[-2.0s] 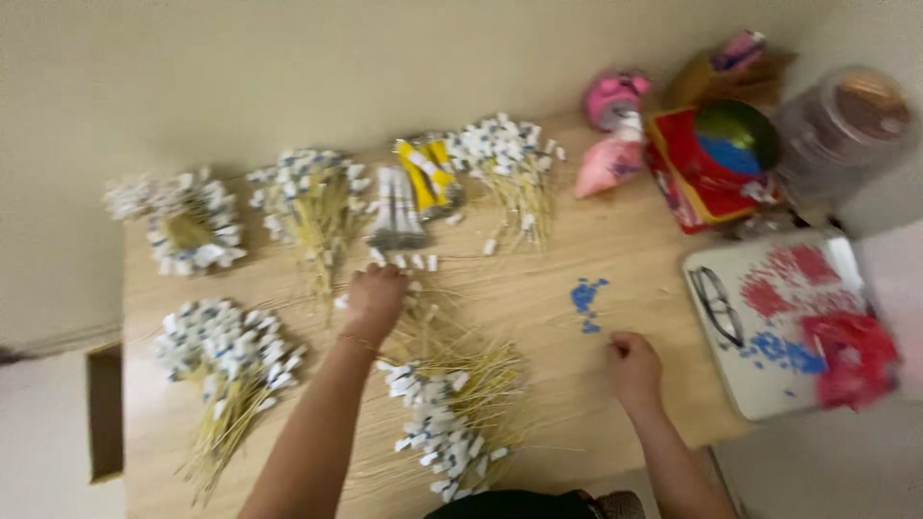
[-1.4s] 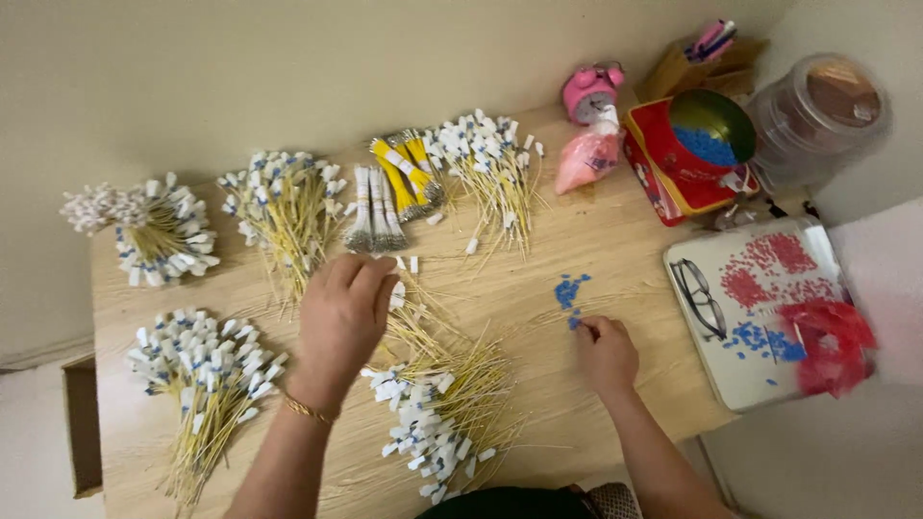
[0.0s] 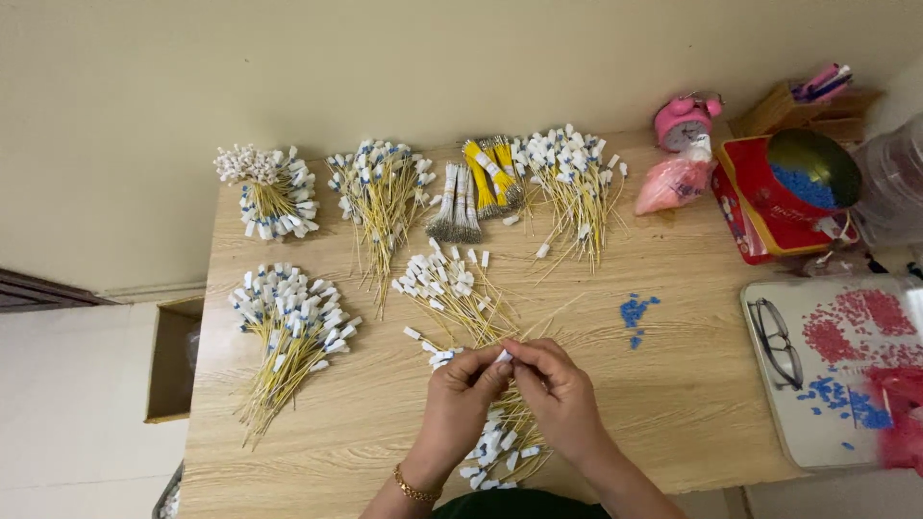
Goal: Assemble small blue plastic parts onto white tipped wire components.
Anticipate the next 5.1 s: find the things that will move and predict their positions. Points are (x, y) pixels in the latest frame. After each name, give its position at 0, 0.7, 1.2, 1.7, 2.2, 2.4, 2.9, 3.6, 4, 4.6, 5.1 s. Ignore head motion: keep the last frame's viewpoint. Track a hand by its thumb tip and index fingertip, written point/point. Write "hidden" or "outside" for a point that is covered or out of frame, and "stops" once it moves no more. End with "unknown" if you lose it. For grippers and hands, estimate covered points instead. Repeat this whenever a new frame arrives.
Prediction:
yellow wire with white connector: hidden hidden (461, 301) (480, 304) (507, 332) (522, 329) (519, 334) hidden hidden hidden hidden
yellow wire with white connector: hidden hidden hidden hidden hidden hidden hidden hidden (453, 284) (503, 318) (520, 334)
small blue plastic part: hidden hidden (640, 348) (642, 338) (626, 330) (549, 336) (517, 343) hidden hidden hidden hidden
small blue plastic part: hidden hidden hidden hidden hidden hidden hidden hidden (646, 339) (549, 330) (522, 345)
left hand: (507, 369)/(514, 354) (438, 321)/(438, 312) (458, 314)/(455, 304) (474, 312)/(481, 299) (498, 354)/(503, 338) (512, 349)/(520, 335) (513, 358)/(519, 341) (470, 345)/(466, 354) (454, 302)/(451, 292) (486, 325)/(489, 318) (520, 365)/(526, 340)
right hand: (517, 372)/(503, 346) (645, 372)/(649, 361) (636, 355)/(644, 358) (638, 342)/(647, 349) (630, 335)/(629, 329) (561, 343)/(553, 332) (522, 354)/(514, 336) (602, 379)/(600, 364) (640, 350)/(648, 353) (553, 339)/(554, 326) (527, 350)/(519, 339)

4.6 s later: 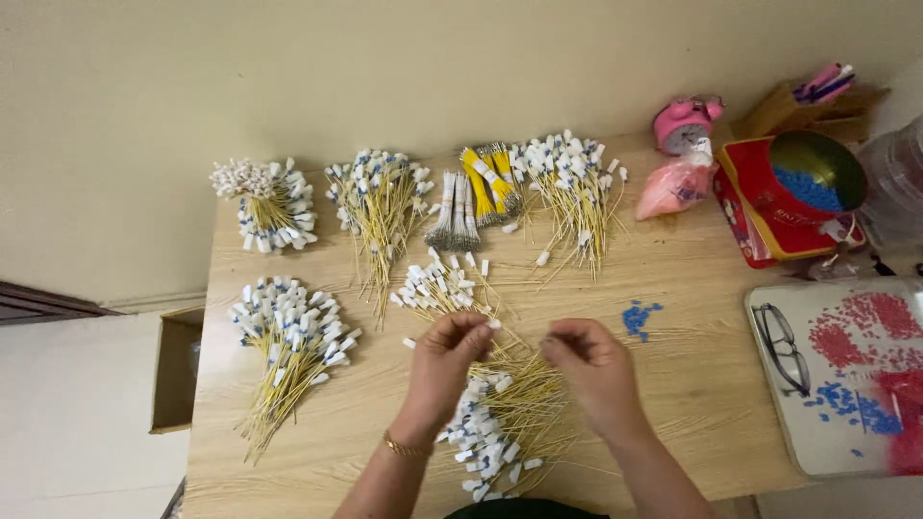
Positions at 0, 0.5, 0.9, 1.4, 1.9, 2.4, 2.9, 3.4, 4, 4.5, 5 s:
yellow wire with white connector: (502, 327) (519, 344) (523, 343) (499, 383) hidden hidden hidden hidden hidden hidden hidden
yellow wire with white connector: hidden hidden hidden hidden hidden (429, 312) (508, 335) (524, 336) (529, 344) (530, 347) (519, 380)
small blue plastic part: (548, 339) (521, 355) (522, 356) hidden hidden hidden hidden hidden hidden hidden hidden
small blue plastic part: hidden hidden hidden hidden hidden (635, 341) (549, 336) (538, 348) (532, 348) (527, 356) hidden
left hand: (485, 335)/(488, 328) (519, 375)/(525, 350) (518, 374)/(521, 350) (486, 393)/(488, 372) (399, 314)/(393, 306) (429, 326)/(425, 309) (501, 350)/(514, 347) (518, 364)/(523, 355) (523, 371)/(529, 357) (519, 373)/(527, 358) (499, 396)/(501, 387)
right hand: (552, 348)/(553, 334) (526, 361)/(518, 349) (529, 370)/(517, 346) (535, 408)/(522, 382) (655, 373)/(663, 362) (640, 350)/(645, 351) (562, 345)/(552, 329) (541, 362)/(537, 346) (537, 365)/(532, 343) (532, 373)/(521, 351) (536, 397)/(526, 382)

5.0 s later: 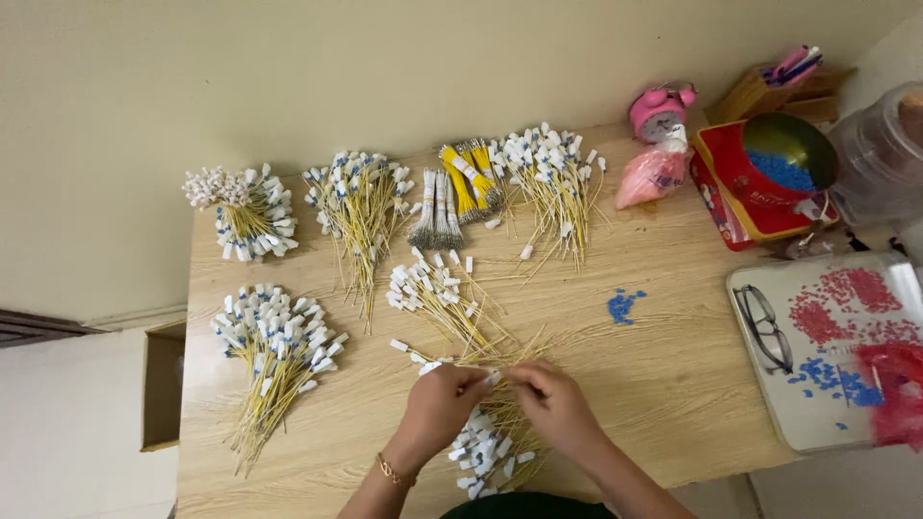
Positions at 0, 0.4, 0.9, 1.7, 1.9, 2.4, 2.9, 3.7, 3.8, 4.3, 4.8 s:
yellow wire with white connector: hidden hidden hidden hidden (469, 260) (484, 278) (502, 331) (465, 385) hidden hidden hidden
small blue plastic part: hidden hidden (642, 324) (604, 311) (600, 313) (520, 312) (501, 344) hidden hidden hidden hidden
left hand: (484, 389)/(486, 379) (457, 302)/(452, 295) (480, 274)/(481, 267) (466, 270)/(462, 253) (464, 269)/(463, 257) (481, 303)/(485, 287) (499, 358)/(505, 339) (471, 390)/(467, 375) (465, 360)/(464, 348) (475, 269)/(483, 265) (457, 283)/(459, 276)
right hand: (522, 387)/(511, 373) (647, 345)/(652, 334) (638, 331)/(643, 325) (604, 322)/(605, 311) (601, 322)/(601, 311) (524, 323)/(517, 303) (511, 350)/(499, 334) (616, 337)/(611, 325) (657, 321)/(657, 311) (626, 301)/(628, 286) (622, 291)/(625, 288)

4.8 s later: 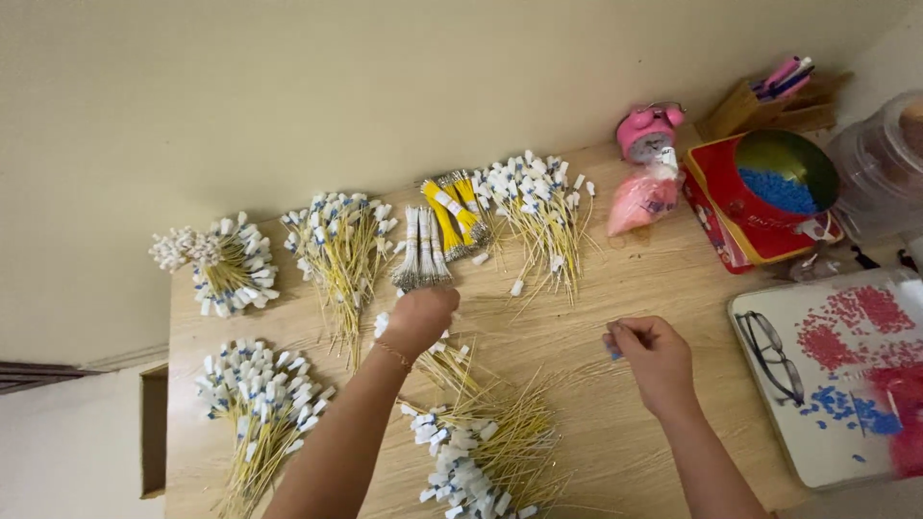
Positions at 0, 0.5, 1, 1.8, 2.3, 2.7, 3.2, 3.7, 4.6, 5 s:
yellow wire with white connector: (456, 314) (457, 342) (445, 353) (488, 387) (484, 396) (461, 432) hidden hidden hidden hidden
yellow wire with white connector: hidden hidden hidden hidden hidden hidden hidden (469, 348) (472, 374) (475, 394)
small blue plastic part: (610, 327) (539, 358) (512, 399) (487, 406) hidden hidden hidden hidden hidden hidden
small blue plastic part: hidden hidden hidden hidden hidden hidden hidden (616, 326) (499, 381) (486, 407)
left hand: (445, 319)/(446, 313) (449, 366)/(457, 350) (422, 380)/(433, 354) (488, 432)/(485, 400) (481, 430)/(484, 401) (464, 441)/(462, 429) (457, 337)/(452, 331) (473, 344)/(474, 338) (467, 399)/(478, 392) (473, 421)/(481, 410)
right hand: (616, 332)/(619, 328) (548, 370)/(545, 354) (507, 420)/(529, 365) (496, 417)/(487, 399) (490, 434)/(473, 412) (561, 420)/(556, 398) (653, 349)/(654, 338) (618, 331)/(617, 326) (511, 396)/(499, 376) (496, 422)/(489, 408)

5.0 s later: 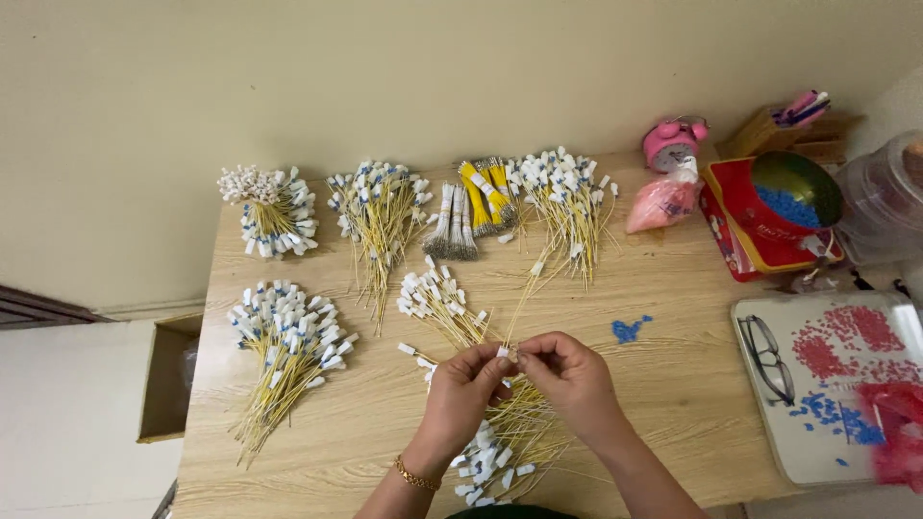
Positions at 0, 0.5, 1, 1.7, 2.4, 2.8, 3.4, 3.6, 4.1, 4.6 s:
yellow wire with white connector: (508, 340) (520, 350) (509, 363) hidden hidden hidden hidden hidden hidden hidden
yellow wire with white connector: hidden hidden hidden hidden (471, 302) (469, 345) (515, 349) (516, 351) (513, 352) (485, 394)
small blue plastic part: hidden hidden hidden hidden (651, 320) (564, 331) (513, 355) (515, 357) hidden hidden
left hand: (505, 363)/(512, 356) (519, 378)/(527, 362) (506, 386)/(516, 379) (459, 317)/(464, 314) (470, 313)/(471, 300) (467, 343)/(465, 328) (509, 375)/(517, 362) (513, 377)/(519, 364) (505, 375)/(512, 360) (477, 405)/(476, 396)
right hand: (525, 366)/(520, 352) (526, 367)/(518, 358) (515, 397)/(500, 371) (657, 356)/(660, 342) (653, 323)/(655, 321) (570, 343)/(564, 328) (516, 365)/(510, 353) (519, 367)/(511, 353) (514, 377)/(505, 352) (545, 407)/(536, 385)

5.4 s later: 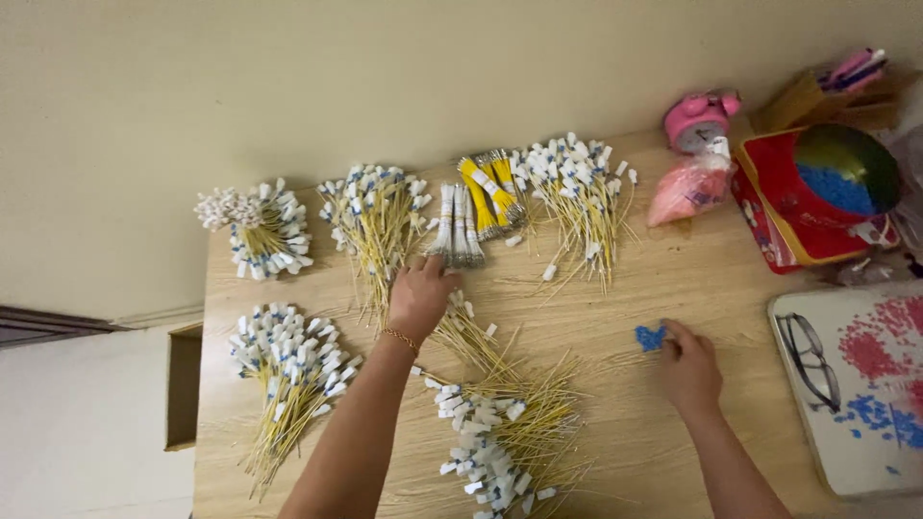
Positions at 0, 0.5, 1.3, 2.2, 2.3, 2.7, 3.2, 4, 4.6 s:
yellow wire with white connector: hidden (447, 283) (493, 355) (512, 365) (511, 368) (528, 386) (525, 384) hidden hidden
small blue plastic part: hidden hidden (658, 320) (537, 374) (529, 380) (528, 392) hidden hidden hidden
left hand: (446, 289)/(454, 283) (442, 290)/(441, 282) (473, 369)/(486, 350) (511, 395)/(512, 373) (508, 397)/(510, 376) (528, 416)/(531, 392) (520, 411)/(525, 387) (474, 309)/(483, 299) (488, 303)/(480, 302)
right hand: (665, 345)/(666, 325) (678, 348)/(679, 326) (658, 320)/(665, 323) (542, 389)/(532, 368) (539, 394)/(532, 377) (534, 396)/(526, 388) (532, 412)/(517, 392) (680, 358)/(685, 342) (671, 345)/(676, 343)

